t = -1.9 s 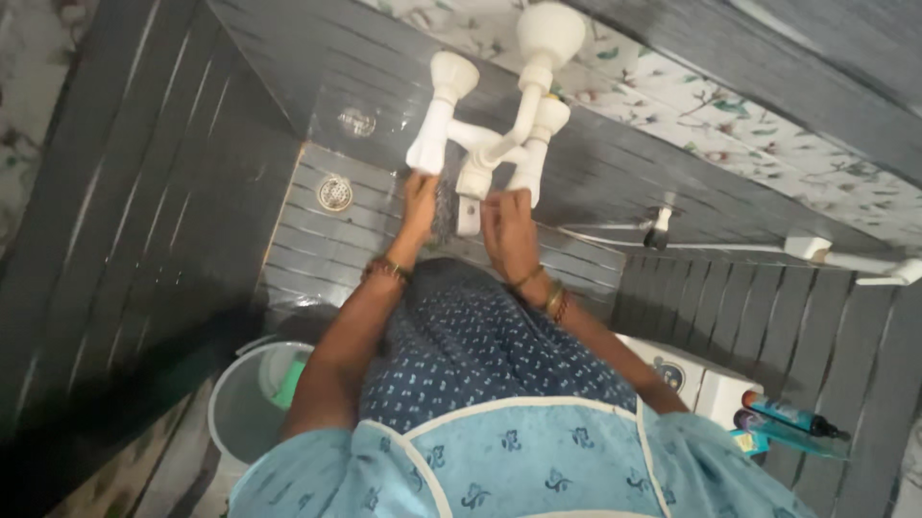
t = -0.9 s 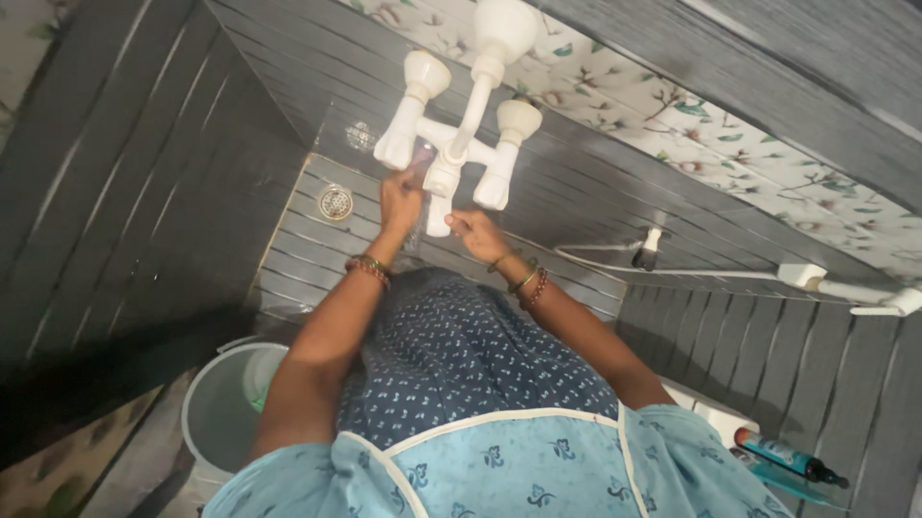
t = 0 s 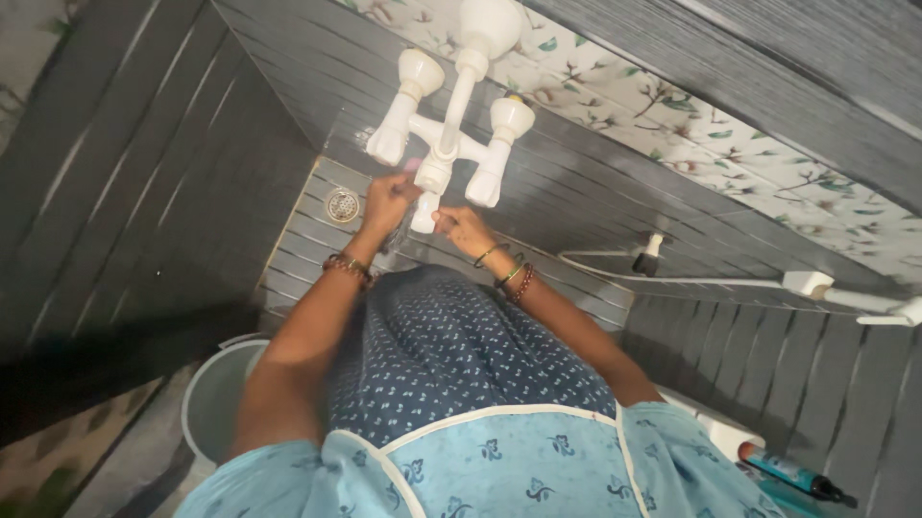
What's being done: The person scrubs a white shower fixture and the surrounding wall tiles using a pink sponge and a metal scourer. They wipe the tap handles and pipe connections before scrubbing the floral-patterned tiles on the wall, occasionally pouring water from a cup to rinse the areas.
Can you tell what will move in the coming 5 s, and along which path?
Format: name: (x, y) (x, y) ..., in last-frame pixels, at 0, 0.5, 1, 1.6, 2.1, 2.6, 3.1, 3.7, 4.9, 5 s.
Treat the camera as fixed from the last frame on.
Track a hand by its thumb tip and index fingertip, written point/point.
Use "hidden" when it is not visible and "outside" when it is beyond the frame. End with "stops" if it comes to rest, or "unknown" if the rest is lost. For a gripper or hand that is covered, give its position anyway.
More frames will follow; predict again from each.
pink sponge with metal scourer: (405, 201) (411, 179) (399, 220) (375, 211) (383, 228) (397, 242) (403, 241) (404, 237) (375, 216) (373, 220)
white swivel tap spout: (425, 213) (424, 216) (422, 213) (408, 199) (414, 197) (408, 199) (404, 198) (399, 197) (419, 184) (419, 184)
left hand: (417, 185)/(417, 180) (417, 184)/(419, 168) (412, 220)/(406, 204) (389, 208)/(373, 194) (390, 202)/(386, 203) (385, 205)/(384, 217) (378, 199)/(380, 215) (372, 199)/(377, 216) (408, 198)/(401, 188) (399, 194)/(389, 185)
right hand: (433, 216)/(435, 225) (432, 216)/(433, 226) (429, 212)/(423, 212) (406, 206)/(409, 207) (422, 189)/(419, 195) (415, 191)/(415, 194) (413, 195)/(414, 196) (408, 196)/(412, 195) (419, 196)/(419, 190) (416, 195)/(417, 189)

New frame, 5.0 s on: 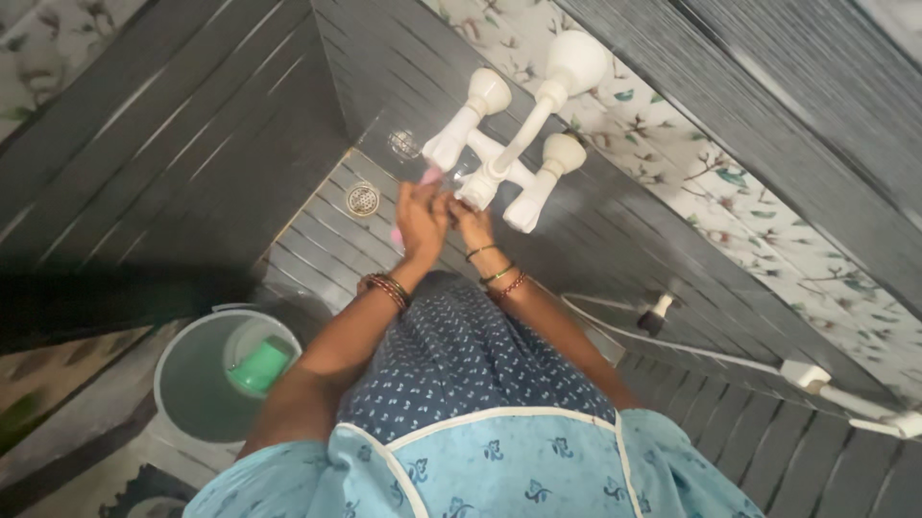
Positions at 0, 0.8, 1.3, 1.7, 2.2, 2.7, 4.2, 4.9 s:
pink sponge with metal scourer: (413, 206) (398, 209) (404, 207) (396, 212) (383, 217) (394, 208) (423, 236) (414, 231)
white swivel tap spout: (454, 186) (458, 190) (448, 200) (442, 199) (434, 199) (445, 193) (433, 188) (431, 196)
left hand: (444, 188)/(436, 178) (448, 178)/(443, 171) (443, 199)/(438, 190) (445, 196)/(441, 182) (407, 191)/(393, 185) (441, 177)/(431, 172) (404, 192)/(402, 210) (404, 192)/(397, 197)

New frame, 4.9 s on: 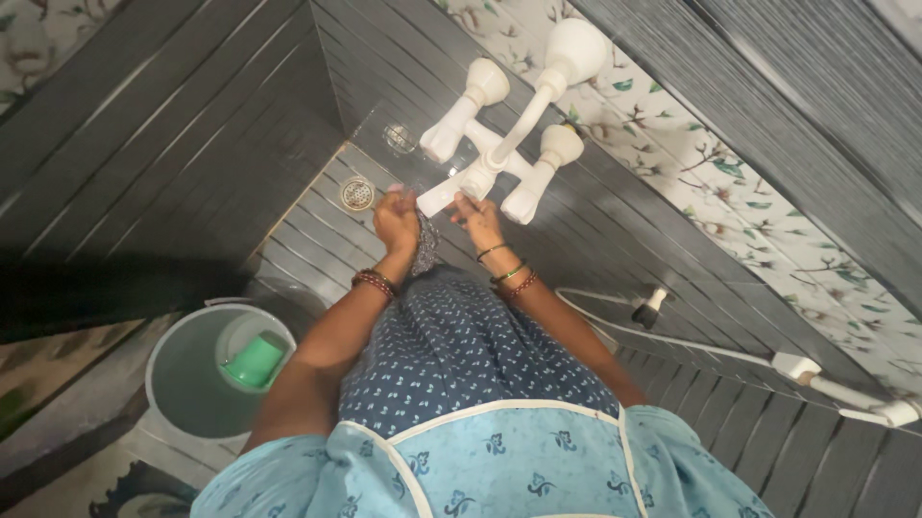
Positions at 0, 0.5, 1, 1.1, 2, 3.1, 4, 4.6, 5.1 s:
pink sponge with metal scourer: (421, 233) (421, 212) (419, 205) (415, 206) (446, 230) (463, 202) (440, 201) (427, 203) (423, 224)
white swivel tap spout: (438, 197) (444, 188) (449, 184) (444, 189) (477, 219) stops
left hand: (410, 193)/(404, 198) (412, 179)/(400, 175) (412, 177)/(402, 171) (416, 183)/(406, 179) (454, 204)/(449, 202) (488, 205)/(470, 199) (473, 190)/(467, 173) (462, 187)/(455, 178) (466, 203)/(458, 191)
right hand: (457, 197)/(449, 206) (458, 193)/(452, 202) (463, 189)/(454, 197) (465, 189)/(456, 195) (488, 213)/(481, 213) (485, 217)/(479, 207) stops

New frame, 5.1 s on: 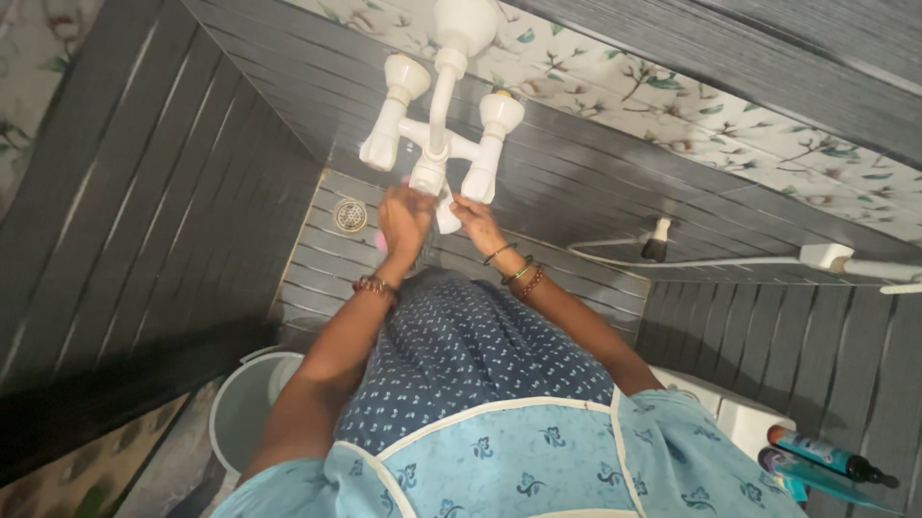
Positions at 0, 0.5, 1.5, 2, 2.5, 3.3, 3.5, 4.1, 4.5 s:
pink sponge with metal scourer: (393, 230) (409, 231) (402, 229) (424, 242) (420, 241) (432, 244) (422, 238) (401, 250) (351, 246)
white swivel tap spout: (447, 213) (446, 208) (447, 218) (450, 208) (453, 215) (448, 205) (449, 211) (439, 210) (392, 205)
left hand: (430, 198)/(419, 188) (444, 217)/(429, 215) (438, 189)/(418, 193) (448, 209)/(432, 212) (437, 194)/(423, 199) (450, 214)/(433, 218) (449, 202)/(430, 205) (419, 213)/(402, 216) (361, 214)/(345, 218)
right hand: (454, 206)/(446, 197) (453, 206)/(446, 196) (451, 208)/(446, 200) (458, 208)/(450, 196) (457, 210)/(451, 199) (456, 213)/(450, 197) (454, 217)/(448, 203) (446, 215)/(437, 200) (391, 218)/(390, 200)

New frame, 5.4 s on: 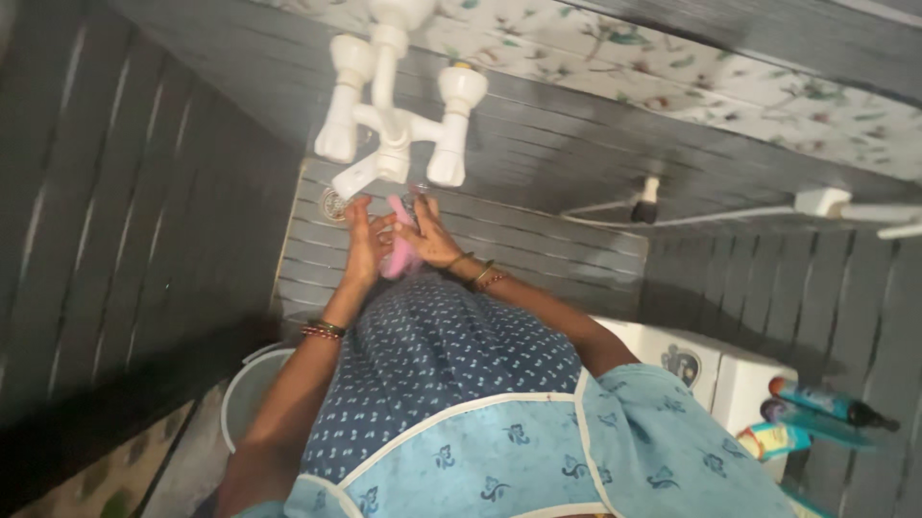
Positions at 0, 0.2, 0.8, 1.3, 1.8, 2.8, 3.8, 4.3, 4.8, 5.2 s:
pink sponge with metal scourer: (405, 236) (404, 230) (428, 219) (406, 239) (410, 236) (416, 232) (420, 207) (442, 219) (495, 180) (461, 145)
white swivel tap spout: (354, 178) (354, 178) (384, 204) (382, 207) (385, 206) (390, 204) (391, 188) (389, 183) (386, 186) (394, 184)
left hand: (358, 207)/(372, 203) (371, 209)/(367, 206) (394, 208)/(374, 196) (388, 216)/(383, 201) (388, 218)/(387, 191) (388, 214)/(385, 180) (377, 208)/(387, 175) (372, 191)/(385, 172) (383, 186)/(385, 173) (404, 189)/(383, 171)
right hand: (396, 228)/(414, 186) (406, 216)/(420, 186) (430, 192)/(437, 171) (403, 219)/(397, 194) (412, 228)/(391, 202) (415, 214)/(397, 193) (415, 193)/(392, 172) (440, 210)/(438, 180) (494, 160)/(500, 132) (461, 131)/(437, 113)

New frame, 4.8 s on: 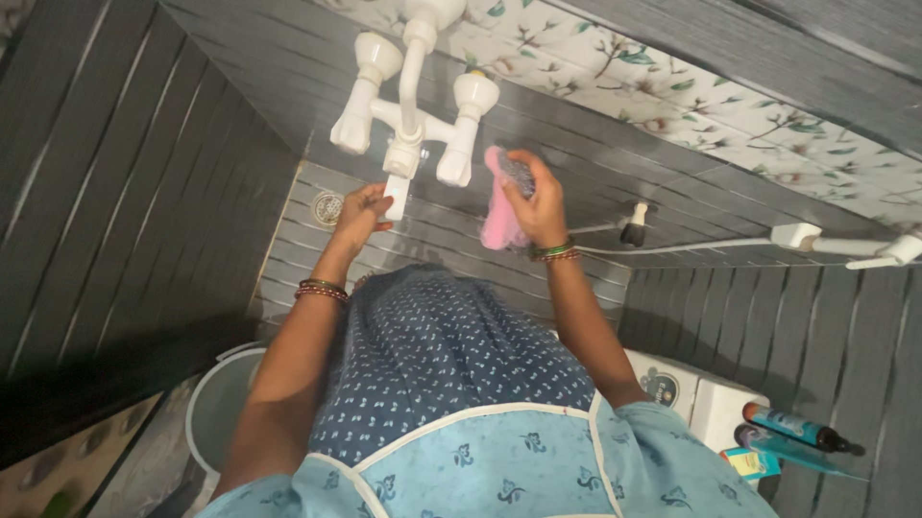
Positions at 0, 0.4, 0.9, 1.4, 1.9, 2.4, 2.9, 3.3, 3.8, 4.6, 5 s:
pink sponge with metal scourer: (506, 199) (476, 164) (468, 150) (455, 178) (455, 187) (450, 185) (478, 183) (469, 215) (466, 198) (458, 188) (458, 184)
left hand: (391, 199)/(393, 187) (408, 204)/(389, 186) (412, 203)/(392, 188) (416, 202)/(391, 185) (413, 198)/(392, 182) (414, 197)/(394, 179) (405, 212)/(385, 189) (446, 191)/(440, 178) (432, 183)/(443, 189) (414, 167)/(403, 152) (408, 168)/(399, 152)
right hand: (506, 180)/(514, 155) (477, 151)/(457, 132) (474, 149)/(450, 136) (457, 180)/(442, 167) (441, 159)/(433, 150) (429, 158)/(434, 153) (462, 146)/(466, 134) (459, 182)/(450, 172) (456, 197)/(461, 158) (432, 172)/(433, 160) (424, 158)/(429, 155)

